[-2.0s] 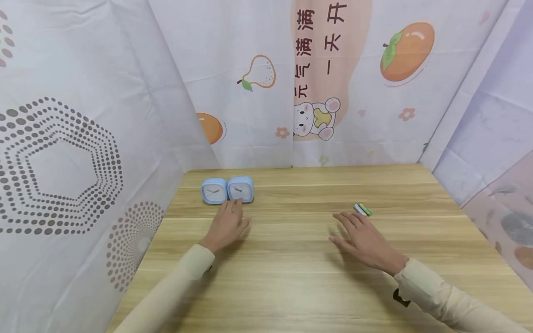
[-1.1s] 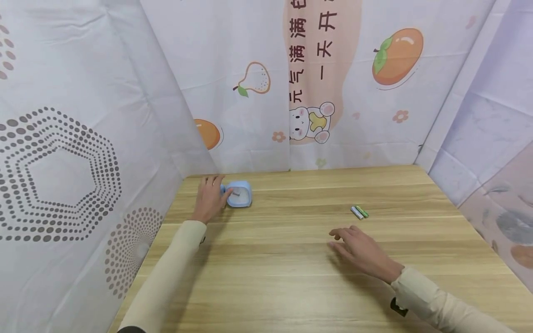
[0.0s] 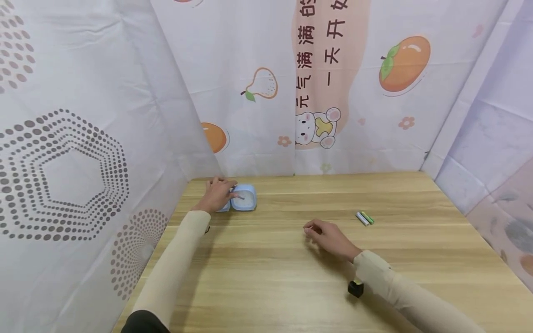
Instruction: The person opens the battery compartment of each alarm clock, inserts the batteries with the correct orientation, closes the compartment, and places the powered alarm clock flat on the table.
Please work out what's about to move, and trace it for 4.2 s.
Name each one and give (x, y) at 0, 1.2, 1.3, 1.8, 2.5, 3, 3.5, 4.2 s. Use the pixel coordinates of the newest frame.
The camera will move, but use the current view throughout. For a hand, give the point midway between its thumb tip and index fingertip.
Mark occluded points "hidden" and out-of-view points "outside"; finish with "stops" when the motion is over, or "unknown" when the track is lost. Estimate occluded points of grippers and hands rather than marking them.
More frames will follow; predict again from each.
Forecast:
light blue alarm clock: (244, 197) (247, 199) (247, 200) (246, 201) (255, 201) (266, 208) (278, 217) (301, 230)
left hand: (235, 191) (238, 194) (238, 193) (238, 193) (246, 192) (257, 200) (269, 210) (292, 224)
right hand: (303, 231) (255, 205) (255, 206) (254, 207) (263, 207) (274, 213) (287, 224) (311, 236)

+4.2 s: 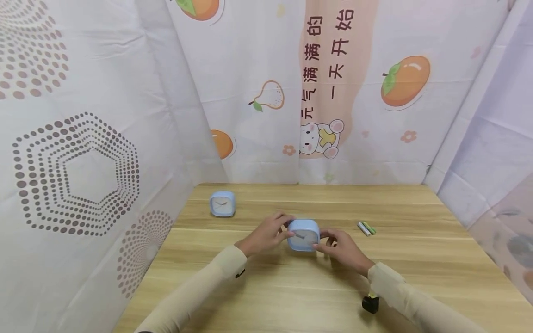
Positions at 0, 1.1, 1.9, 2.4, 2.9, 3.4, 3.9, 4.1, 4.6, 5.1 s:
light blue alarm clock: (303, 235) (321, 245) (321, 249) (322, 247) (321, 246) (321, 252) (316, 257) (315, 257) (316, 255) (315, 252)
left hand: (294, 229) (309, 241) (312, 243) (311, 250) (311, 248) (313, 251) (307, 257) (306, 257) (303, 258) (298, 251)
right hand: (313, 242) (333, 253) (331, 255) (333, 253) (333, 256) (333, 258) (327, 262) (326, 261) (326, 258) (326, 254)

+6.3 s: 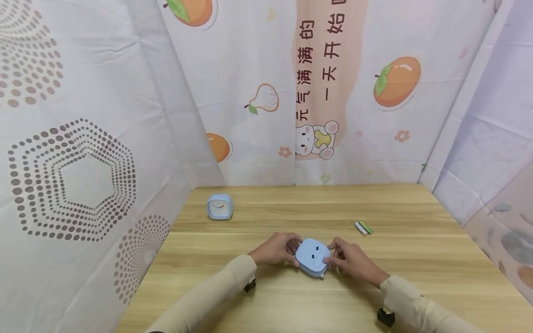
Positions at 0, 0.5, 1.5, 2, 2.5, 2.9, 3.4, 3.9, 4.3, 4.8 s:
light blue battery cover: (321, 260) (314, 260) (311, 258) (309, 258) (308, 257) (307, 257) (306, 256) stops
right hand: (325, 259) (326, 267) (321, 263) (315, 263) (314, 265) (313, 263) stops

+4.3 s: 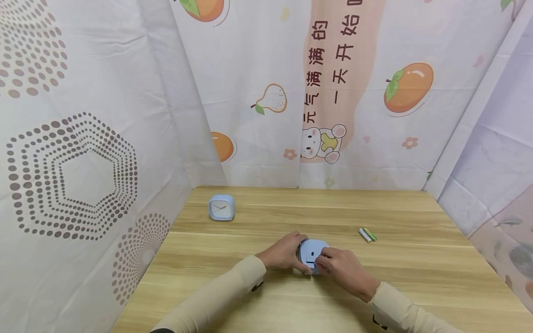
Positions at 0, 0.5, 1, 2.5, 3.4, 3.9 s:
light blue battery cover: (311, 260) (312, 259) (314, 257) (328, 254) (339, 253) (344, 256)
right hand: (318, 268) (317, 267) (317, 265) (333, 256) (343, 256) (348, 257)

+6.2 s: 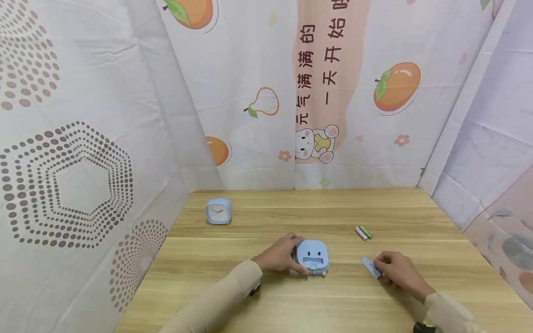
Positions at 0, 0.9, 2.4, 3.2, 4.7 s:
right hand: (377, 268) (379, 267) (374, 253) (377, 238) (374, 234)

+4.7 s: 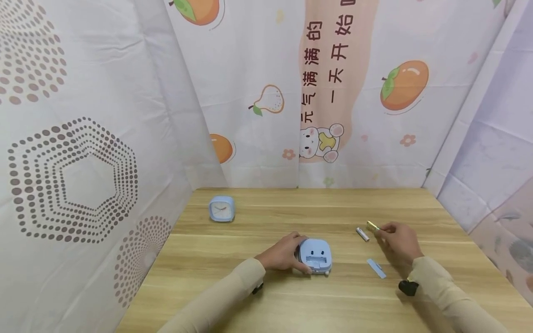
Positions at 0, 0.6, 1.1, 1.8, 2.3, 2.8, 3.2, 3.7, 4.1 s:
green battery: (373, 226) (374, 222) (372, 224) (375, 221) (379, 220) (388, 225) (381, 226) (377, 226) (374, 228)
right hand: (378, 235) (378, 227) (379, 229) (381, 225) (384, 224) (380, 227) (375, 231) stops

